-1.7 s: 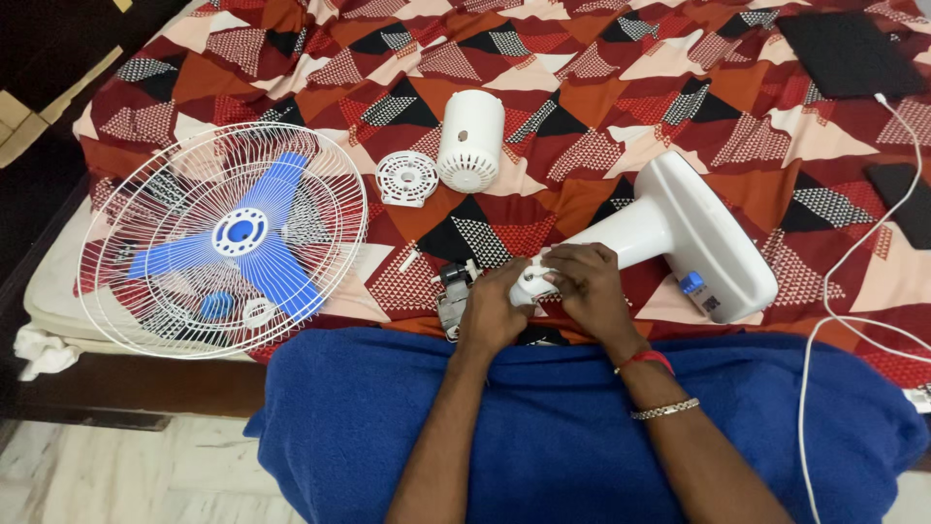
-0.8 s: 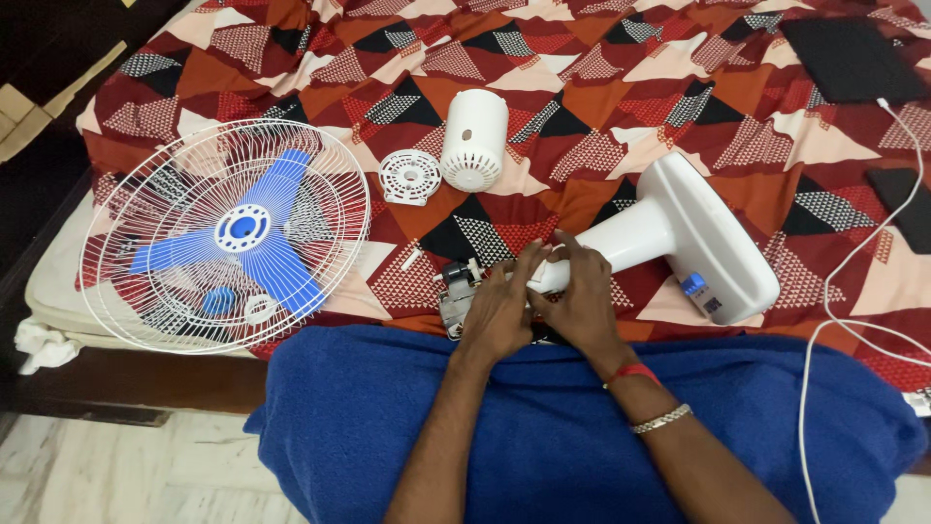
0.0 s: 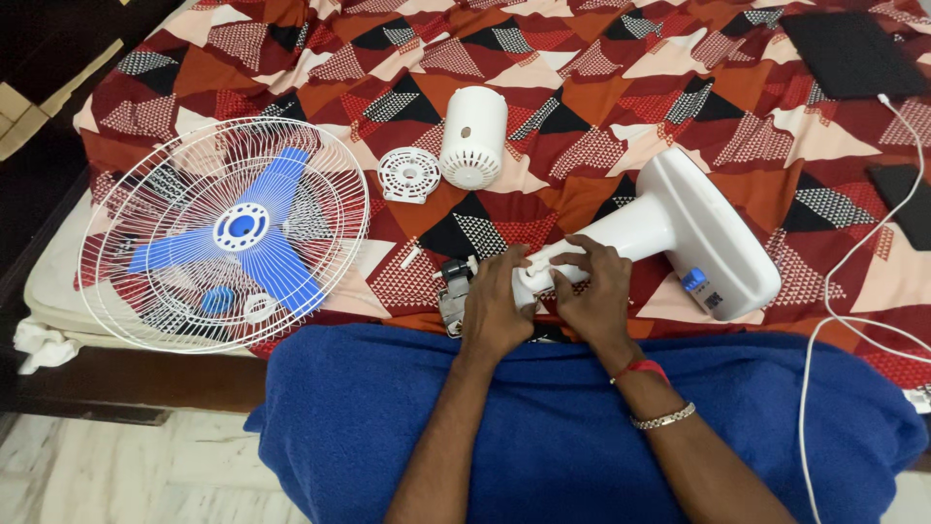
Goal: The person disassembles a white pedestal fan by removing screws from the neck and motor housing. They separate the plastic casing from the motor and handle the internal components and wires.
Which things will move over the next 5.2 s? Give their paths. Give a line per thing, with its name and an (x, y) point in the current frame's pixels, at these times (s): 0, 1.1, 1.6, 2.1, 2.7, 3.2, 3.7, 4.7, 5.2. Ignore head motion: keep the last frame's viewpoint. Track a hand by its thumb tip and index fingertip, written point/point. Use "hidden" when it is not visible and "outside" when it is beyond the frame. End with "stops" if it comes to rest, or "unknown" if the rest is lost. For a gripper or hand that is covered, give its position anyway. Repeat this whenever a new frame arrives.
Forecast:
right hand: (554, 273)/(571, 240) (562, 271)/(566, 230) (554, 265)/(568, 233) (549, 277)/(567, 235) (551, 284)/(566, 234) (553, 269)/(559, 234) (536, 283)/(559, 243) (553, 277)/(559, 238) (550, 278)/(564, 237)

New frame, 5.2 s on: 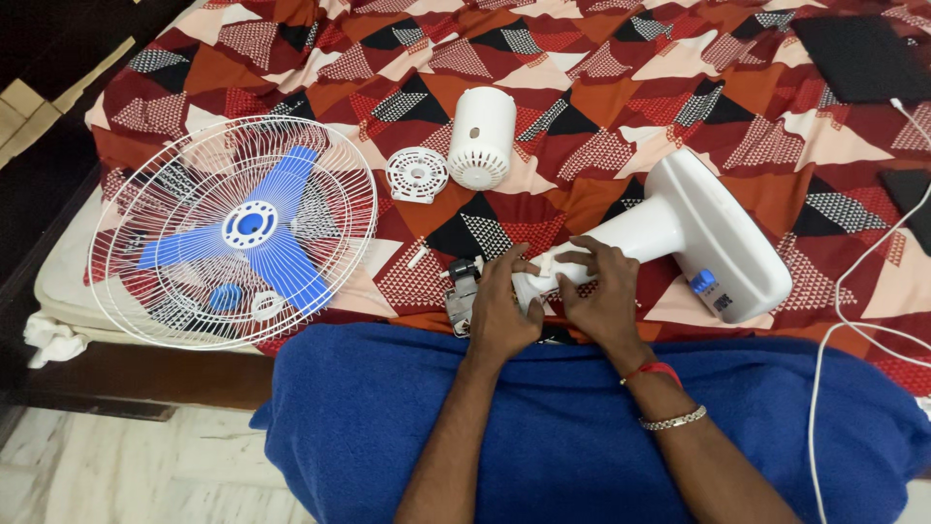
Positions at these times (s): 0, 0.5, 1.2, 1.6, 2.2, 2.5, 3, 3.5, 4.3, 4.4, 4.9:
white plastic wing knob: (545, 265) (549, 266) (550, 268) (550, 261) (549, 263) (550, 268) (569, 256) (553, 268) (470, 234) (433, 229) (403, 240)
left hand: (536, 303)/(525, 243) (537, 303)/(522, 239) (516, 288)/(513, 251) (508, 284)/(504, 253) (504, 286)/(494, 262) (504, 285)/(494, 261) (504, 287)/(493, 262) (559, 294)/(543, 269) (467, 253)/(456, 249) (432, 248)/(421, 240) (397, 251)/(394, 248)
right hand: (559, 279)/(573, 238) (553, 281)/(567, 242) (537, 284)/(542, 255) (550, 292)/(542, 277) (558, 280)/(544, 252) (538, 272)/(547, 249) (564, 260)/(575, 243) (570, 264)/(567, 258) (554, 271)/(575, 239) (556, 272)/(579, 233) (563, 272)/(585, 237)

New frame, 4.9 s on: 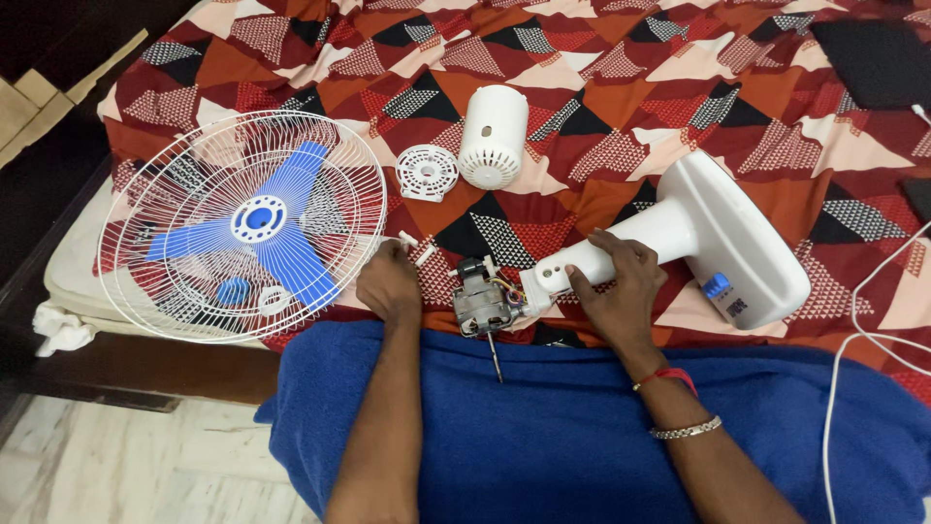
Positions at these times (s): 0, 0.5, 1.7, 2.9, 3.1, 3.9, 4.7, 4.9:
white fan stand with attached motor: (660, 233) (665, 234) (638, 236) (641, 231) (646, 231) (662, 232) stops
small white plastic pin: (426, 255) (426, 255) (426, 255) (426, 255) (426, 255) (426, 255) (448, 277) (436, 271)
small blue screwdriver: hidden hidden hidden (833, 200) (825, 181) (612, 229) (598, 264) (597, 264)
left hand: (402, 249)/(399, 247) (430, 265)/(420, 256) (537, 309)/(518, 266) (539, 307)/(519, 263) (542, 306)/(523, 261) (468, 264)/(445, 270) (435, 267)/(441, 282) (444, 284)/(428, 275)
right hand: (569, 274)/(592, 238) (572, 271)/(595, 237) (759, 204)/(777, 194) (842, 207)/(828, 216) (839, 192)/(832, 206) (616, 236)/(616, 224) (628, 256)/(611, 256) (626, 253)/(611, 255)

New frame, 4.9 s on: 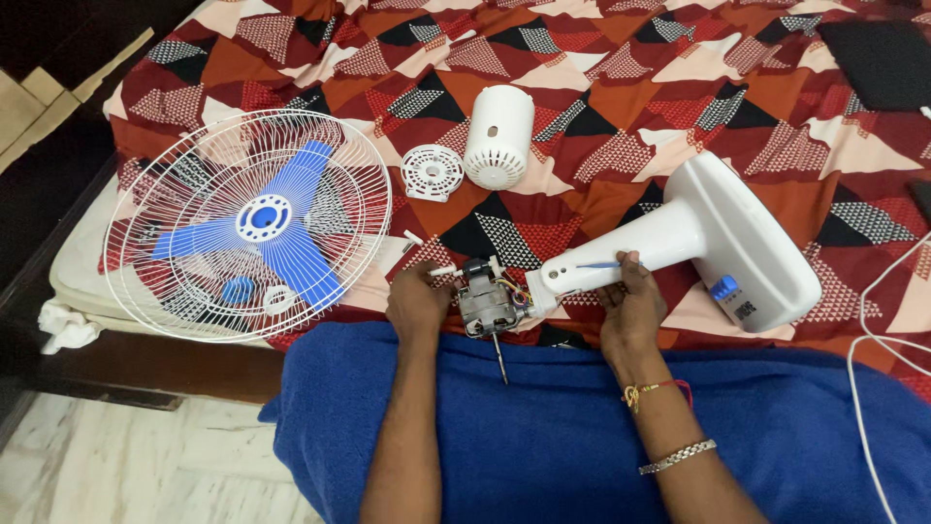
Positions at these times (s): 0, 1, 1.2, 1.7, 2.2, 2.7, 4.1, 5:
white fan stand with attached motor: (668, 236) (668, 236) (669, 237) (647, 203) (634, 205) (626, 203) stops
small white plastic pin: (442, 271) (417, 266) stops
small blue screwdriver: (605, 265) (606, 260) (605, 256) (614, 246) (633, 252) (583, 264) hidden hidden
left hand: (449, 284)/(434, 274) (436, 271)/(416, 268) (477, 269)/(460, 277) (440, 249)/(461, 273) (508, 283)/(485, 287) (515, 285)/(506, 251) (561, 308)/(540, 278) (563, 312)/(539, 284)
right hand: (635, 255)/(619, 256) (635, 252)/(616, 250) (635, 250)/(617, 248) (647, 237)/(633, 237) (656, 240)/(644, 251) (593, 259)/(584, 246) (554, 270)/(556, 248) (552, 277)/(543, 252)

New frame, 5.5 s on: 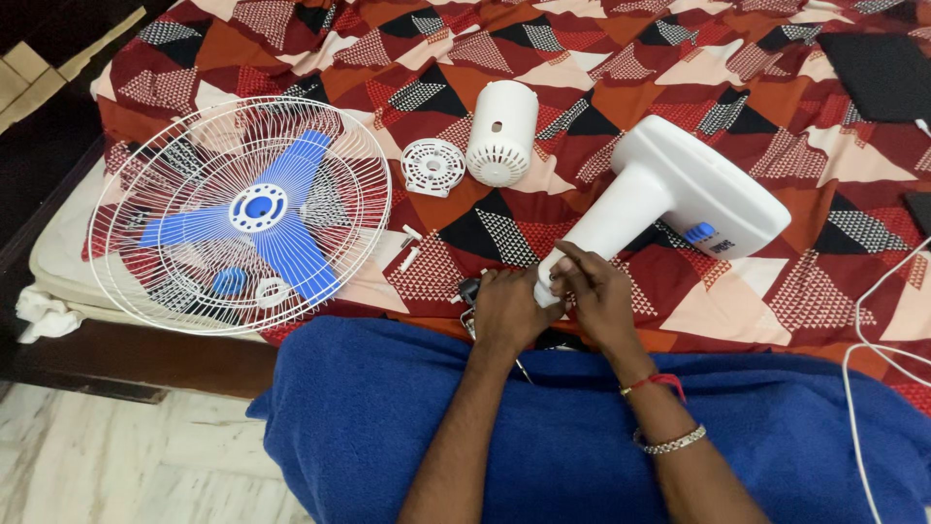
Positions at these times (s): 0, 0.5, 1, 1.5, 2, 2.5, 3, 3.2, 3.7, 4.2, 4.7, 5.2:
left hand: (563, 309)/(543, 283) (567, 307)/(542, 279) (566, 308)/(544, 280) (566, 310)/(544, 283) (561, 309)/(541, 278) (561, 305)/(539, 274) (555, 302)/(540, 279) (558, 307)/(541, 270) (565, 307)/(544, 275) (566, 309)/(544, 276) (559, 304)/(542, 265) (551, 291)/(536, 231)
right hand: (563, 263)/(556, 247) (578, 250)/(559, 258) (568, 250)/(561, 270) (556, 243)/(560, 269) (566, 258)/(555, 251) (553, 268)/(558, 247) (551, 270)/(548, 237) (558, 278)/(546, 240) (558, 278)/(544, 262) (572, 261)/(560, 255) (545, 268)/(548, 243) (555, 273)/(552, 234)

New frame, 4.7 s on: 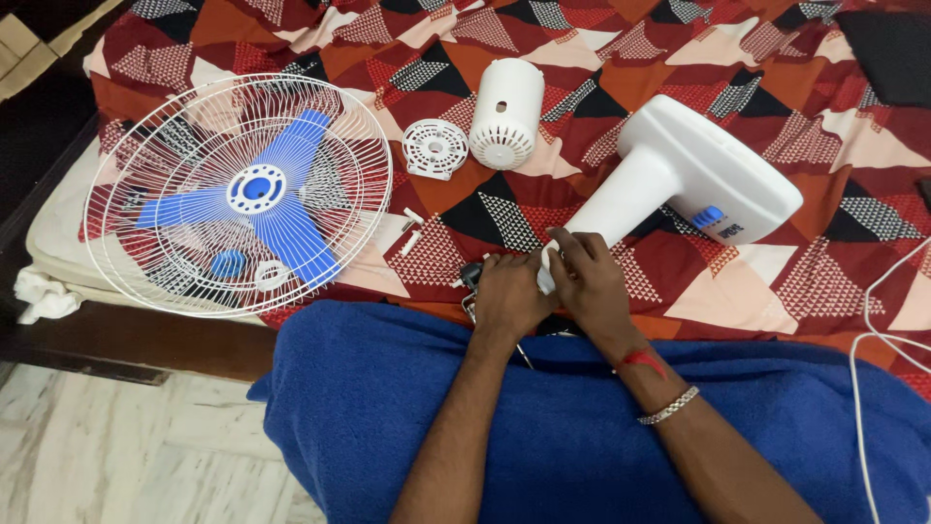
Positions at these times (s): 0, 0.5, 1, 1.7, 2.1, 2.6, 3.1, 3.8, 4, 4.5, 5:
left hand: (561, 291)/(544, 252) (553, 278)/(539, 217) (563, 254)/(567, 236) (556, 248)/(561, 229) (553, 240)/(555, 228) (563, 245)/(568, 237) (551, 238)/(544, 241) (565, 244)/(553, 250) (556, 235)/(543, 245) (545, 238)/(531, 253) (566, 242)/(561, 234)
right hand: (547, 254)/(550, 228) (558, 259)/(554, 219) (565, 258)/(571, 216) (590, 263)/(604, 219) (590, 264)/(604, 221) (586, 265)/(600, 221) (588, 264)/(603, 221) (587, 264)/(602, 220) (588, 265)/(600, 221) (548, 272)/(558, 256) (563, 258)/(565, 245)

